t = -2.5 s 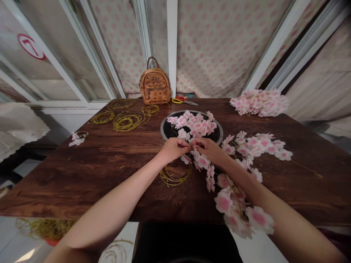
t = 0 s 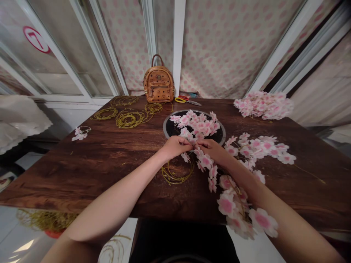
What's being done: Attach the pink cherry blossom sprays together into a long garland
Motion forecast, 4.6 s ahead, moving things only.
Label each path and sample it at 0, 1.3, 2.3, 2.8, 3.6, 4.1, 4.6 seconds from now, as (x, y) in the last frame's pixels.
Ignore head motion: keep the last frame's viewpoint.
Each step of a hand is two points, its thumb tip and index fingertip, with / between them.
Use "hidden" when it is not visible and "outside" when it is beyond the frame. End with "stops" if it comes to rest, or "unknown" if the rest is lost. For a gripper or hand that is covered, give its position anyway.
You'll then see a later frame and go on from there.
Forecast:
pink blossom garland with coiled green stem: (212, 170) (213, 171) (219, 166) (215, 168) (213, 170) stops
left hand: (193, 148)/(193, 149) (193, 149)/(193, 150) (188, 137)/(187, 142) (191, 140)/(191, 142) (186, 135)/(184, 140) (185, 129)/(187, 132) (188, 137)/(187, 136)
right hand: (196, 147)/(202, 152) (198, 151)/(200, 155) (210, 140)/(204, 142) (200, 143)/(202, 150) (199, 148)/(194, 152) stops

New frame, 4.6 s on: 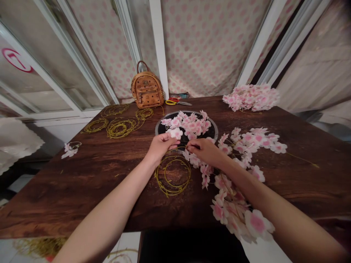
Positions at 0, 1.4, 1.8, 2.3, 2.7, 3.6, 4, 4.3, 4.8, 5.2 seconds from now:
small pink blossom sprig: (175, 134) (184, 137) (181, 135) (182, 139) (183, 140) (187, 139) (181, 137) (181, 136) (181, 136) (179, 135)
left hand: (179, 139)/(178, 139) (184, 143)/(185, 141) (180, 139)/(180, 139) (179, 137)/(179, 138) (181, 138)/(180, 139) (185, 144)/(186, 141) (183, 142)/(183, 143) (183, 141)/(183, 140) stops

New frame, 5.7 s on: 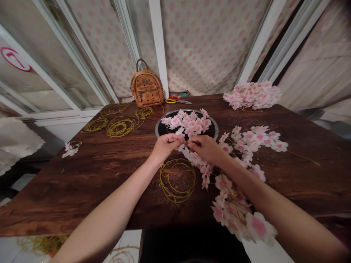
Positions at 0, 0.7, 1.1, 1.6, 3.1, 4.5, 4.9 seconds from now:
small pink blossom sprig: (180, 134) (183, 134) (183, 136) (180, 146) (178, 151) (179, 140) (179, 140)

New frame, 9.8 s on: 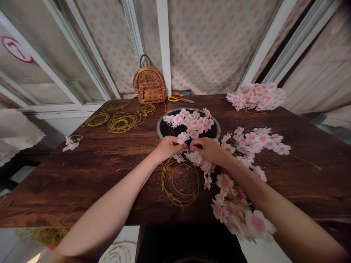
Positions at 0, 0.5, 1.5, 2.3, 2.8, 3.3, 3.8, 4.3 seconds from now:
pink blossom garland with coiled green stem: (207, 168) (207, 169) (209, 167) (212, 167) (212, 171) stops
small pink blossom sprig: (183, 137) (185, 138) (191, 134) hidden hidden hidden hidden hidden
bunch of loose pink blossoms: (190, 121) (190, 121) (190, 121) (190, 121) (190, 121) (194, 120) (189, 121) (183, 127)
left hand: (188, 146)/(184, 151) (188, 148)/(185, 152) (184, 144)/(186, 143) (177, 134)/(180, 134) (182, 138)/(183, 132) (204, 128)/(206, 115) (207, 127)/(202, 122) (194, 130)/(193, 123)
right hand: (192, 148)/(194, 153) (192, 149)/(193, 154) (200, 136)/(199, 135) (198, 142)/(198, 147) (195, 150)/(197, 155) stops

